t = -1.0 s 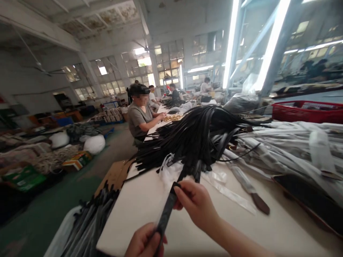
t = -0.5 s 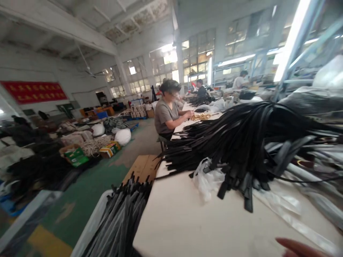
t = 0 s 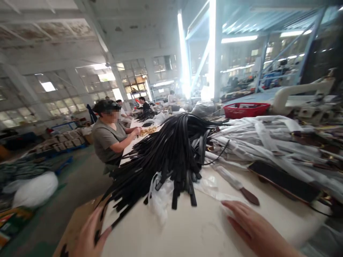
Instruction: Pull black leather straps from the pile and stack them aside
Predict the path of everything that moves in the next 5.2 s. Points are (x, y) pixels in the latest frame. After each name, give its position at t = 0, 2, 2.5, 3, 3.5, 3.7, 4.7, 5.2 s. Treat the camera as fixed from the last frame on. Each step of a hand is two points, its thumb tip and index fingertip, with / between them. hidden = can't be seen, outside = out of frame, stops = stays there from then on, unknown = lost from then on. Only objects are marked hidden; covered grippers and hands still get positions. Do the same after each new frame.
black leather strap: hidden (186, 204) (215, 178) (210, 199) (232, 176) (240, 180) (251, 214) (233, 215)
left hand: (106, 224)/(101, 210) outside outside unknown
right hand: (230, 218)/(220, 205) outside (193, 225)/(197, 233) outside (220, 189)/(213, 218) (230, 185)/(218, 221) (244, 222)/(222, 253) (221, 231)/(210, 251)

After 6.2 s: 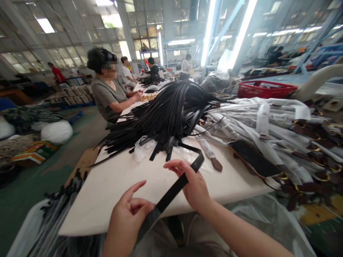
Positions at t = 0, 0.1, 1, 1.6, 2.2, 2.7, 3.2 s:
black leather strap: (173, 193) (165, 196) (96, 201) (69, 245) (86, 254) hidden hidden
clear plastic sleeve: (146, 226) (144, 235) outside outside outside hidden hidden
left hand: (155, 199)/(144, 183) (153, 199)/(140, 182) (87, 199)/(70, 186) (63, 233)/(94, 199) (91, 237)/(106, 247) unknown
right hand: (178, 167)/(164, 171) (158, 186)/(145, 181) (94, 163)/(90, 180) (63, 230)/(85, 241) (93, 207)/(106, 222) (134, 194)/(133, 194) (187, 178)/(185, 175)

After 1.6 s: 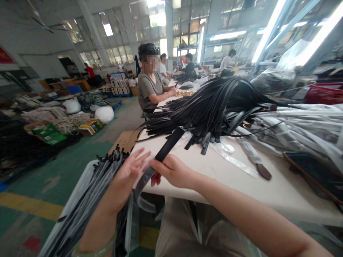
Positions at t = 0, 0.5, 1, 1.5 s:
black leather strap: (146, 177) (146, 191) hidden hidden
left hand: (143, 167)/(151, 158) (149, 182)/(153, 196) unknown
right hand: (147, 164)/(150, 181) (156, 161)/(157, 177) (181, 164)/(175, 165) (225, 170)/(221, 167)

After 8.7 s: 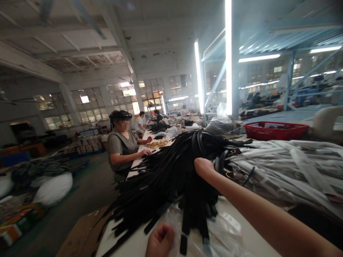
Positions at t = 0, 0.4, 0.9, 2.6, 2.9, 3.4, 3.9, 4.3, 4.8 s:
black leather strap: (197, 147) (203, 182) (208, 190) (201, 202) (206, 212) outside (198, 256) (194, 256) outside
clear plastic sleeve: hidden (180, 241) (193, 254) outside outside outside outside outside outside
right hand: (191, 166)/(193, 164) (194, 206)/(202, 217) (203, 212)/(207, 223) (196, 216)/(194, 227) (201, 204)/(196, 217) (192, 227)/(201, 241) (198, 244)/(201, 240) (194, 218)/(203, 231) (197, 256)/outside

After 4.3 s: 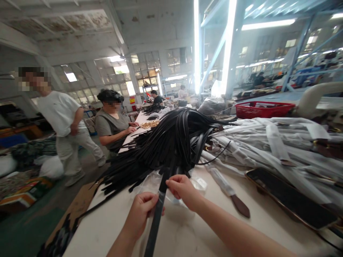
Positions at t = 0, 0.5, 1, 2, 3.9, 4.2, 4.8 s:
black leather strap: (160, 206) (150, 246) hidden hidden hidden hidden hidden
clear plastic sleeve: (155, 225) (149, 255) hidden hidden hidden hidden hidden
clear plastic sleeve: hidden hidden hidden (140, 227) outside outside outside
black leather strap: hidden hidden hidden hidden hidden (174, 178) outside
left hand: (161, 196)/(162, 205) outside unknown
right hand: (165, 180)/(171, 190) (156, 204)/(164, 213) unknown

